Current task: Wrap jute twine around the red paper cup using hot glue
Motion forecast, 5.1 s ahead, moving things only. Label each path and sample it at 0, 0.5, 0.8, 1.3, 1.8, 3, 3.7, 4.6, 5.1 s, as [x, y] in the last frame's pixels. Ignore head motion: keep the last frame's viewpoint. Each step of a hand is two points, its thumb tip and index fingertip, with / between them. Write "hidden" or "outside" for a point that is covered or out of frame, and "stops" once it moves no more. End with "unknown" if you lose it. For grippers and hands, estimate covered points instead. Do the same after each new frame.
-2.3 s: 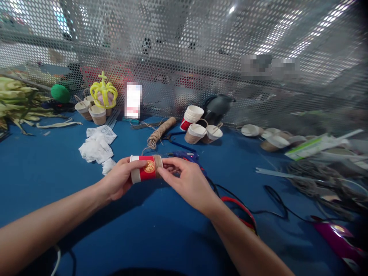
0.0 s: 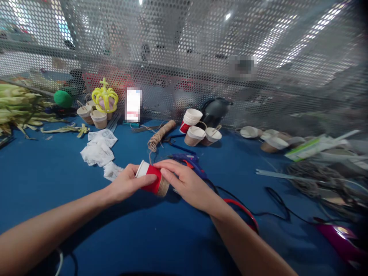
red paper cup with twine-wrapped base: [153, 179] [153, 182] [154, 185] [154, 193] [152, 182] [149, 177] stops
blue hot glue gun: [191, 162] [191, 162] [191, 162] [191, 162] [192, 160] [192, 187] [190, 191] [189, 186] [190, 187]
left hand: [157, 175]/[153, 184] [156, 176]/[149, 187] [158, 176]/[146, 188] [160, 178]/[148, 186] [153, 173]/[148, 187] [150, 171]/[144, 186] [151, 171]/[150, 185] stops
right hand: [162, 168]/[151, 167] [164, 166]/[154, 164] [161, 168]/[149, 166] [158, 173]/[147, 173] [198, 157]/[192, 154] [183, 195]/[186, 202] [183, 195]/[180, 203] [183, 188]/[180, 194] [185, 189]/[181, 195]

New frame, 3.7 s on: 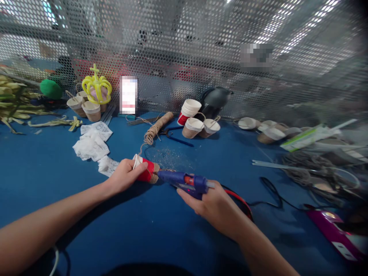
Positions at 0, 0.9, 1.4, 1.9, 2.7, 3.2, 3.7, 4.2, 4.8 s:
blue hot glue gun: [187, 183] [186, 179] [187, 179] [187, 185] [187, 179] [184, 175] [186, 176] [188, 181] [188, 186]
left hand: [148, 164]/[147, 178] [148, 166]/[146, 179] [147, 165]/[146, 178] [147, 164]/[147, 178] [148, 168]/[145, 181] [148, 169]/[139, 181] [148, 169]/[140, 182] [148, 168]/[144, 181] [148, 168]/[151, 178]
right hand: [181, 188]/[178, 195] [181, 181]/[177, 186] [183, 181]/[178, 187] [183, 186]/[178, 193] [185, 182]/[178, 188] [180, 179]/[178, 184] [180, 180]/[181, 188] [185, 183]/[179, 191] [185, 189]/[181, 198]

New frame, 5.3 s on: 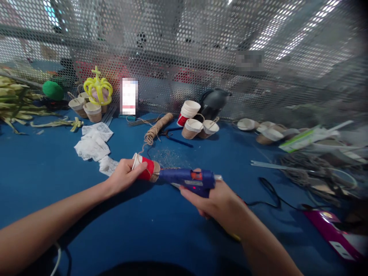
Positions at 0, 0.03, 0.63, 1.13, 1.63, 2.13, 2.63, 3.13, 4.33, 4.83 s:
red paper cup with twine-wrapped base: [147, 169] [147, 168] [147, 167] [152, 182] [149, 177] [149, 177] [149, 177] [148, 176] [150, 175] [152, 181]
blue hot glue gun: [193, 180] [194, 178] [192, 150] [201, 158] stops
jute twine strand: [142, 150] [142, 149] [144, 149] [150, 155] [162, 163] [160, 163] [159, 157] [158, 156] [154, 158] [152, 160]
left hand: [146, 164]/[143, 178] [146, 163]/[142, 177] [146, 164]/[143, 176] [153, 178]/[140, 190] [152, 169]/[143, 180] [152, 173]/[144, 184] [149, 178]/[134, 191] [147, 183]/[142, 194] [155, 186]/[153, 184] [155, 194]/[150, 192]
right hand: [183, 189]/[184, 195] [184, 186]/[187, 194] [188, 149]/[195, 161] [146, 165]/[146, 171] [161, 155]/[161, 155] [158, 156]/[158, 159] [156, 160]/[156, 163] [160, 154]/[161, 163] [156, 162]/[152, 164] [149, 157]/[149, 157]

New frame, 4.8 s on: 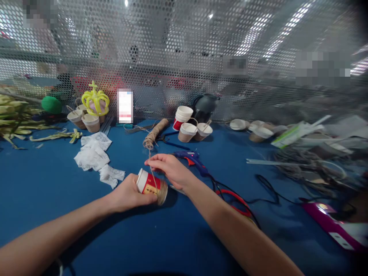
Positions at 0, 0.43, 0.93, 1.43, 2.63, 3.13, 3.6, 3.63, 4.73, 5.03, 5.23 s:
red paper cup with twine-wrapped base: [152, 186] [162, 218] [150, 183] [149, 182] [148, 182] [145, 178] stops
blue hot glue gun: [193, 159] [193, 159] [183, 157] [187, 157] [190, 159] [187, 170] [182, 182] stops
jute twine strand: [151, 166] [153, 174] [147, 161] [146, 161] [138, 159] stops
left hand: [156, 199]/[151, 198] [158, 238]/[162, 242] [157, 189]/[155, 187] [154, 183]/[151, 189] [148, 175]/[146, 186] [146, 171]/[143, 181] [145, 169]/[145, 180] [145, 169]/[145, 180] [146, 171]/[145, 183] stops
right hand: [148, 163]/[148, 163] [144, 153]/[142, 144] [182, 154]/[189, 156] [172, 165]/[173, 174] [195, 166]/[195, 166] [178, 180]/[181, 184] [178, 187]/[180, 196] [178, 188]/[180, 196] [179, 187]/[179, 193] [180, 186]/[176, 190] [180, 187]/[178, 194]

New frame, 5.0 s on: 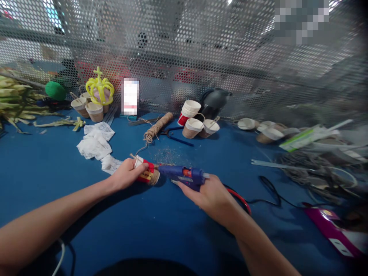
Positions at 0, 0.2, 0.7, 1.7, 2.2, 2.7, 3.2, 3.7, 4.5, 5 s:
blue hot glue gun: [185, 176] [186, 177] [186, 173] [186, 177] [186, 182] [187, 174] [188, 175] [188, 178] [188, 178] [204, 157]
left hand: [148, 165]/[148, 175] [149, 164]/[149, 175] [149, 168]/[144, 181] [148, 165]/[147, 176] [148, 164]/[145, 177] [149, 171]/[138, 182] [149, 171]/[137, 181] [149, 169]/[147, 179] [149, 167]/[148, 178] [149, 171]/[137, 182]
right hand: [182, 181]/[178, 184] [182, 182]/[179, 189] [182, 179]/[184, 187] [182, 181]/[179, 187] [190, 185]/[182, 191] [184, 178]/[181, 186] [185, 178]/[181, 185] [189, 184]/[183, 193] [186, 184]/[181, 191] [193, 163]/[191, 167]

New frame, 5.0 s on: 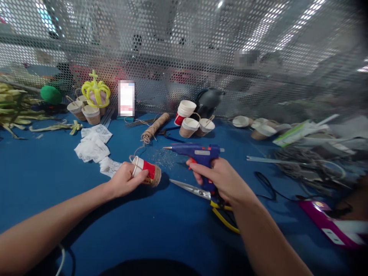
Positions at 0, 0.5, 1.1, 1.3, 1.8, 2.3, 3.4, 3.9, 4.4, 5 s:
red paper cup with twine-wrapped base: [147, 172] [147, 172] [150, 181] [152, 180] [150, 178] [150, 179] [148, 178] [148, 178] [143, 168] [144, 168]
blue hot glue gun: [200, 156] [190, 151] [194, 154] stops
jute twine strand: [137, 152] [138, 152] [139, 157] [145, 155] [162, 162] [160, 159] [156, 155] [154, 155] [141, 150] [141, 150]
left hand: [147, 171]/[135, 183] [147, 171]/[135, 182] [147, 186]/[147, 196] [153, 178]/[147, 188] [153, 172]/[146, 182] [153, 174]/[146, 184] [150, 178]/[145, 192] [150, 180]/[145, 193] [146, 157]/[148, 164] [146, 160]/[150, 168]
right hand: [190, 162]/[189, 166] [187, 149]/[194, 159] [138, 175]/[139, 173] [148, 163]/[150, 167] [159, 154]/[162, 156] [157, 154]/[160, 156] [154, 158]/[156, 162] [153, 159]/[154, 164] [154, 171]/[159, 170] [156, 173]/[159, 170]

